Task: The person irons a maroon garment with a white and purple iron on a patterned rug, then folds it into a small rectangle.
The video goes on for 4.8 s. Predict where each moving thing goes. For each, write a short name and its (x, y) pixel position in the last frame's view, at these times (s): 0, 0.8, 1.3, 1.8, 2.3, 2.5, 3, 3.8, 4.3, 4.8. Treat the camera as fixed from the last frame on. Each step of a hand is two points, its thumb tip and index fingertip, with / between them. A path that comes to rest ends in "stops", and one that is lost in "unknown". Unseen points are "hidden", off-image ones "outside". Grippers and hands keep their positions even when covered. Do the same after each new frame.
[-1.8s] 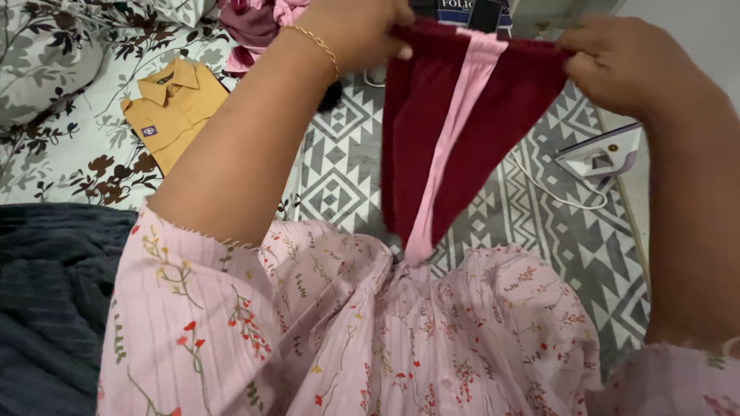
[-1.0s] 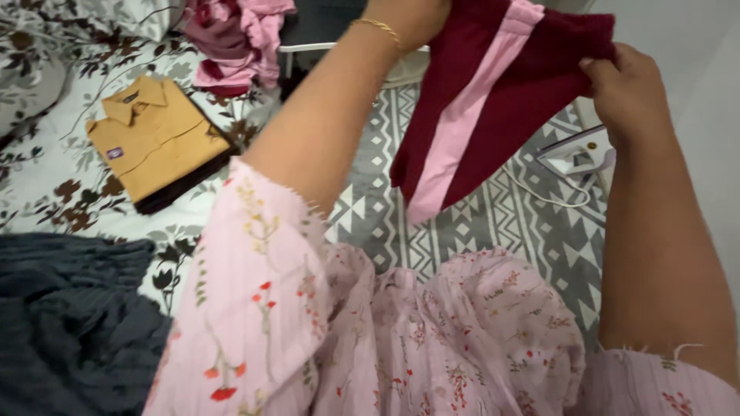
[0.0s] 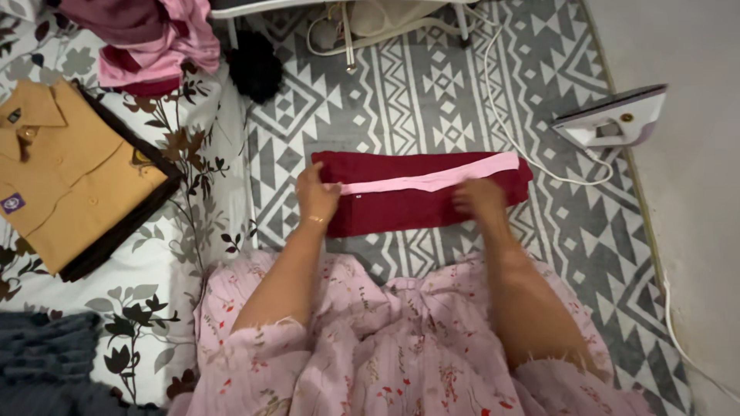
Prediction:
maroon pants with pink stripe: (419, 192) (402, 188) (409, 194) (404, 189) stops
left hand: (334, 183)/(317, 165) (340, 194)/(317, 181) (334, 179)/(320, 172) stops
right hand: (474, 177)/(476, 179) (461, 156)/(464, 141) (512, 186)/(530, 191) (519, 175)/(527, 190) (516, 177)/(520, 189) (514, 175)/(515, 179) (517, 183)/(526, 184) (512, 176)/(528, 164) (523, 187)/(533, 165) (467, 177)/(478, 155)

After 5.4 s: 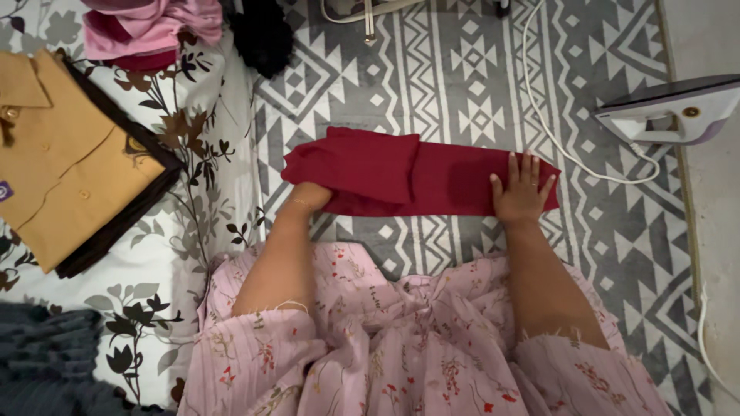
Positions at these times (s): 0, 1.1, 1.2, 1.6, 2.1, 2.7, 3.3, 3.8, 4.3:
maroon pants with pink stripe: (421, 177) (414, 178) (414, 176) (422, 176) (422, 176) (422, 176) (405, 181) (401, 178) (404, 175)
white and purple iron: (676, 112) (676, 112) (676, 112) (676, 112) (676, 112) (545, 141) (460, 200) (414, 214) (355, 226)
left hand: (330, 185)/(331, 174) (329, 166)/(318, 160) (332, 169)/(323, 163) (410, 163)/(401, 143) (470, 210)/(465, 172) (362, 235)/(365, 200) (347, 209)/(345, 204) (336, 195)/(330, 192) (305, 231)/(302, 211)
right hand: (493, 175)/(514, 153) (434, 170)/(447, 145) (461, 167)/(477, 144) (508, 166)/(528, 148) (671, 139)/(713, 141) (545, 154)/(569, 137) (458, 208)/(479, 188) (419, 221)/(436, 198) (360, 233)/(376, 214)

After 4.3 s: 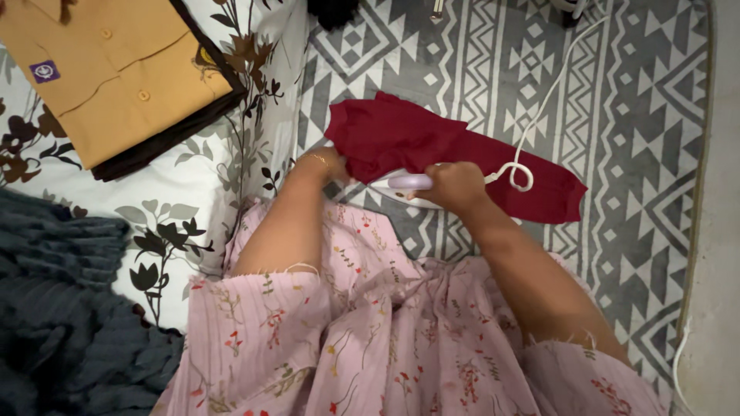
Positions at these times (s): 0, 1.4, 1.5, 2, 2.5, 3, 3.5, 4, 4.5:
white and purple iron: (416, 187) (496, 198) (481, 196) (453, 193) (505, 194) (489, 186) (509, 198) (474, 183) (503, 196)
left hand: (346, 186)/(343, 167) (369, 169)/(353, 161) stops
right hand: (414, 196)/(434, 181) (487, 207)/(510, 189) (476, 208)/(498, 192) (452, 198)/(470, 185) (499, 198)/(523, 183) (479, 192)/(502, 179) (504, 206)/(528, 195) (460, 186)/(478, 174) (497, 203)/(522, 186)

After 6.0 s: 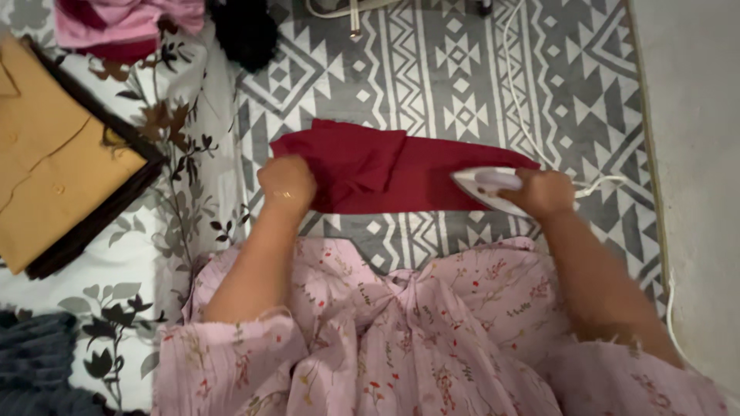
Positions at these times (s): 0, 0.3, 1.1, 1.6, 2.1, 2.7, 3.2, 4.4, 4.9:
maroon pants with pink stripe: (405, 171) (395, 174) (395, 174) (395, 174) (395, 174) (395, 174) (395, 174) (395, 174) (390, 186)
white and purple iron: (497, 188) (455, 171) (487, 170) (499, 197) (489, 181) (447, 173) (426, 164) (366, 142) (391, 162)
left hand: (316, 180)/(301, 171) (417, 212)/(418, 174) (425, 218)/(416, 179) (425, 220)/(416, 180) (416, 181)/(420, 157) (369, 164)/(373, 160) (363, 166)/(361, 130) (351, 191)/(342, 174) (319, 128)/(303, 129)
right hand: (495, 197)/(517, 183) (451, 177)/(472, 159) (489, 180)/(508, 162) (499, 213)/(516, 195) (487, 185)/(509, 171) (444, 180)/(463, 166) (411, 169)/(432, 152) (353, 148)/(379, 133) (387, 167)/(406, 151)

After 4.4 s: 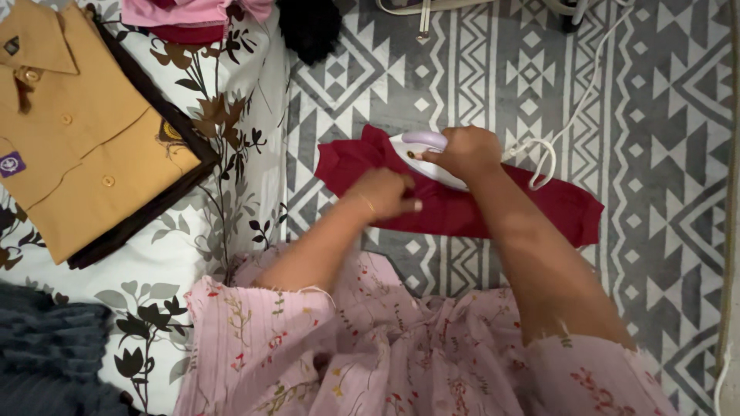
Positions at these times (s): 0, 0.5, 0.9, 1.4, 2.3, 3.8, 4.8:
white and purple iron: (432, 156) (452, 178) (424, 157) (435, 161) (465, 173) (505, 188) (575, 202)
left hand: (409, 204)/(401, 184) (385, 134)/(368, 132) (362, 131)/(355, 133) (358, 132)/(350, 131) (360, 131)/(353, 134) stops
right hand: (418, 161)/(447, 148) (451, 185)/(472, 171) (419, 164)/(443, 150) (432, 164)/(456, 156) (462, 173)/(485, 166) (496, 177)/(523, 179) (561, 195)/(590, 201)

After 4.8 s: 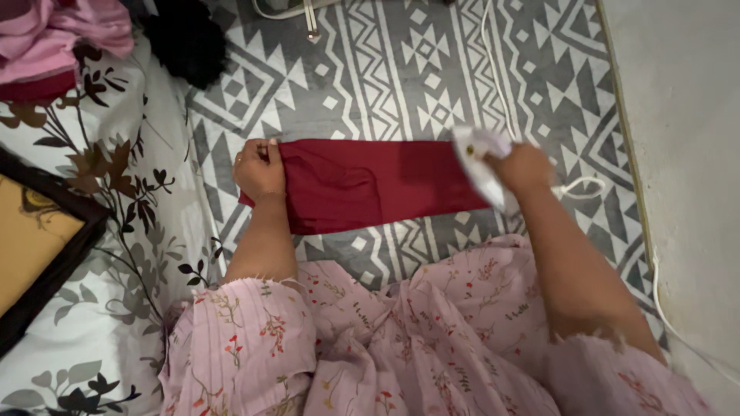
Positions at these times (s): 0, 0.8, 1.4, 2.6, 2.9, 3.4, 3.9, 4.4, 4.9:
white and purple iron: (488, 165) (558, 140) (519, 75) stops
left hand: (272, 140)/(268, 148) (263, 192)/(231, 169) (238, 172)/(235, 163) (325, 217)/(301, 156) (321, 237)/(310, 171) (320, 234)/(315, 225) (364, 188)/(355, 174) (342, 174)/(322, 136) (308, 144)/(304, 139)
right hand: (479, 159)/(508, 158) (558, 125)/(584, 117) (519, 90)/(535, 75) (492, 171)/(511, 150) (492, 174)/(514, 152) (496, 185)/(503, 163) (477, 163)/(485, 157) (482, 152)/(487, 152) (479, 152)/(484, 149)

